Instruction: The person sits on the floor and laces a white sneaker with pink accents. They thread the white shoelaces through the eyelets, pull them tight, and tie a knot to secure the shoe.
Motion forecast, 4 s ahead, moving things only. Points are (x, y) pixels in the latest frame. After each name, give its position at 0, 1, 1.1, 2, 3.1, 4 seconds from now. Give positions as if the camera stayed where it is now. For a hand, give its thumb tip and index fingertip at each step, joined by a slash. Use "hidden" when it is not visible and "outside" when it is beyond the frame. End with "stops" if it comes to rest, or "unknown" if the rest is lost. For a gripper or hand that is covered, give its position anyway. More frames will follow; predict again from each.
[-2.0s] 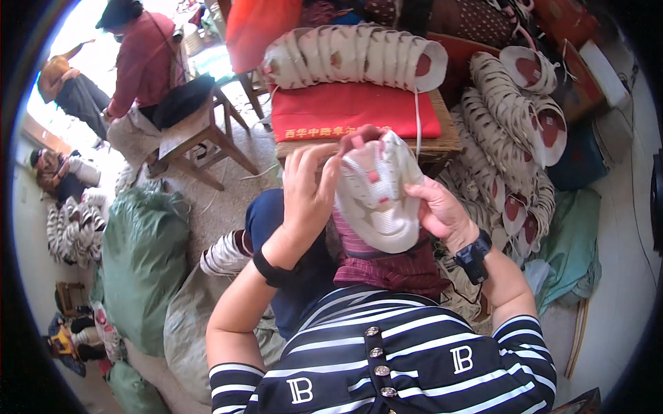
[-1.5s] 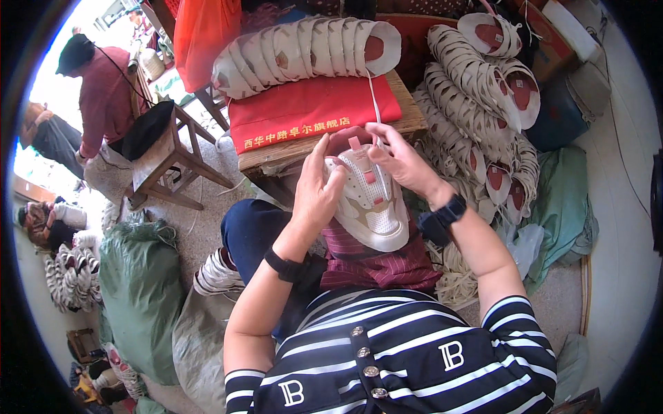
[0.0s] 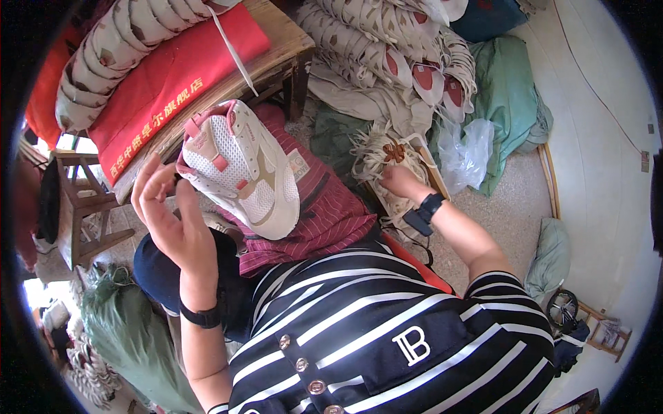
white shoelace: hidden (248, 102) (247, 109) (260, 193) (255, 201) (254, 184)
left hand: (183, 181)/(171, 165) (195, 200)/(222, 203) (171, 219)/(194, 226) (236, 212)/(259, 210) (266, 212)/(275, 221) (255, 198)/(244, 180)
right hand: (376, 182)/(384, 181) (345, 14)/(311, 31) (380, 8)/(359, 17) (330, 392)/(289, 397) (261, 221)/(242, 195) (269, 176)/(268, 171)

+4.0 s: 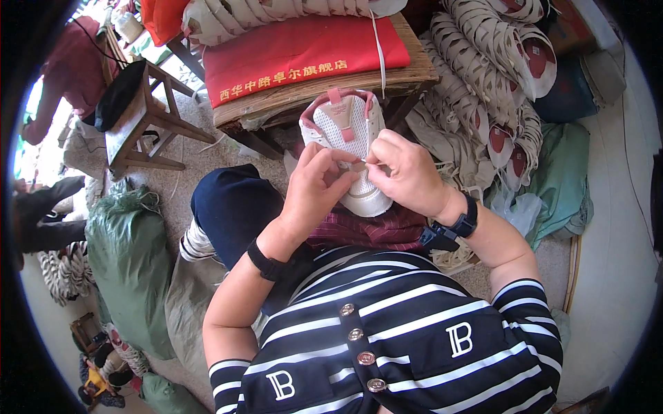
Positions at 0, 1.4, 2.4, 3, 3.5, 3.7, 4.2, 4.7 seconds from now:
white shoelace: (360, 166) (357, 166) (364, 163) (345, 170) (354, 167) (338, 162) (348, 166) (353, 163)
left hand: (354, 178)/(353, 159) (355, 179)/(351, 162) (355, 178)/(349, 163) (321, 167)/(312, 161) (341, 175)/(343, 167) (273, 177)/(277, 169) (118, 264)/(116, 256) (132, 200)/(134, 183)
right hand: (376, 165)/(378, 161) (368, 163)/(370, 161) (365, 168)/(364, 158) (364, 168)/(361, 161) (364, 167)/(359, 160) (370, 167)/(367, 153) (429, 165)/(431, 161) (514, 162)/(512, 155)

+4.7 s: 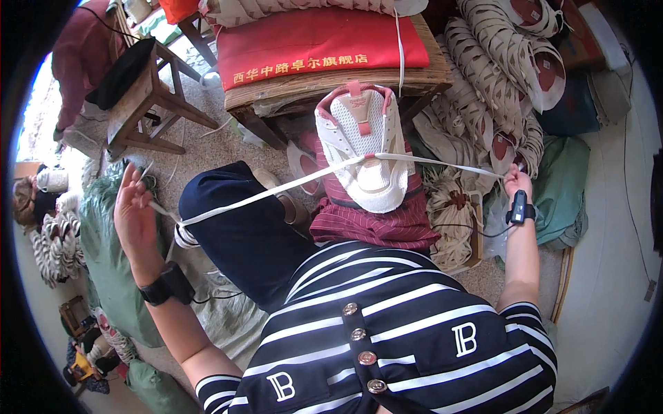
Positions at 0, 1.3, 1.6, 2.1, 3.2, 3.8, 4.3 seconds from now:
white shoelace: (360, 158) (366, 159) (359, 159) (367, 157) (368, 158) (375, 156) (383, 148)
left hand: (128, 183)/(131, 166) (322, 168)/(318, 143) (322, 155)/(331, 156) (352, 163)/(349, 177) (338, 170)/(343, 154) (355, 148)/(349, 151) (355, 127)/(356, 132)
right hand: (513, 168)/(511, 162) (389, 155)/(404, 172) (386, 159)/(398, 157) (396, 159)/(386, 132) (394, 151)/(385, 133) (388, 152)/(393, 141) (377, 108)/(377, 117)

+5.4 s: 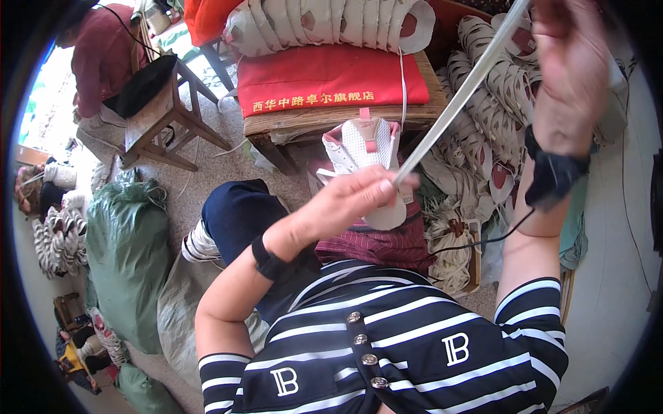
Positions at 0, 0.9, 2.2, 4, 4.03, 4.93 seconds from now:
white sneaker upper with pink accents: (371, 164) (365, 175) stops
white shoelace: (440, 126) (345, 186) (357, 141) (349, 163) (349, 164) (352, 168)
left hand: (389, 185)/(407, 189) (325, 199)/(319, 188) (278, 21)/(278, 55) (358, 194)/(355, 188) stops

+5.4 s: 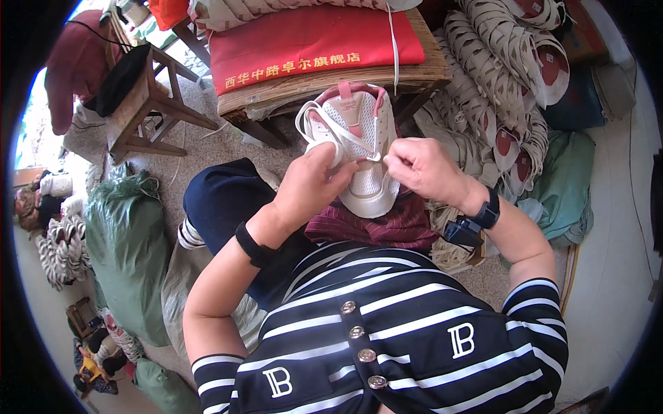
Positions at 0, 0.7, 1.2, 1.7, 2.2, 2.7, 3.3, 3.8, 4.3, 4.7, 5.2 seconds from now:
white shoelace: (340, 138) (341, 133) (303, 114) (339, 140) (355, 151) (351, 150) (358, 155) (360, 157) (360, 147) (360, 149) (352, 148)
left hand: (351, 165)/(334, 166) (235, 73)/(248, 125) unknown
right hand: (387, 165)/(394, 163) (389, 153)/(389, 142) (377, 200)/(359, 182) (441, 46)/(422, 41) (551, 123)/(549, 114) (412, 119)/(408, 117) (384, 149)/(389, 141) (386, 143)/(373, 131) (392, 142)/(391, 129) (370, 126)/(377, 129) (362, 79)/(362, 88)

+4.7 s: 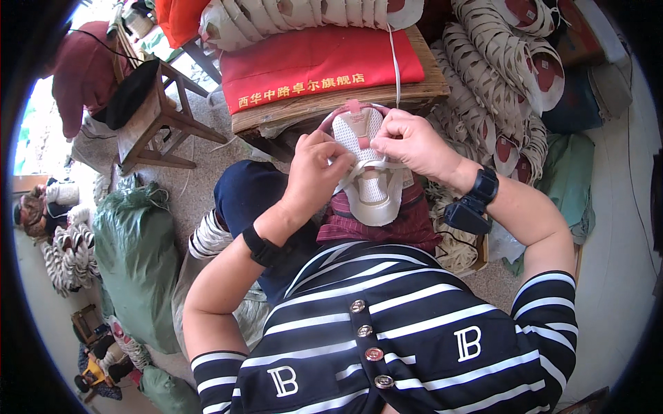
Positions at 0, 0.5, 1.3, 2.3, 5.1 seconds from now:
white shoelace: (367, 165) (361, 167) (342, 172) (357, 163) (359, 163)
left hand: (348, 158)/(344, 159) (362, 116)/(369, 110) (233, 108)/(241, 102) (317, 161)/(322, 163) (336, 170)/(334, 171)
right hand: (376, 144)/(382, 147) (370, 106)/(369, 113) (376, 155)/(370, 153) (626, 76)/(593, 21) (516, 1)/outside

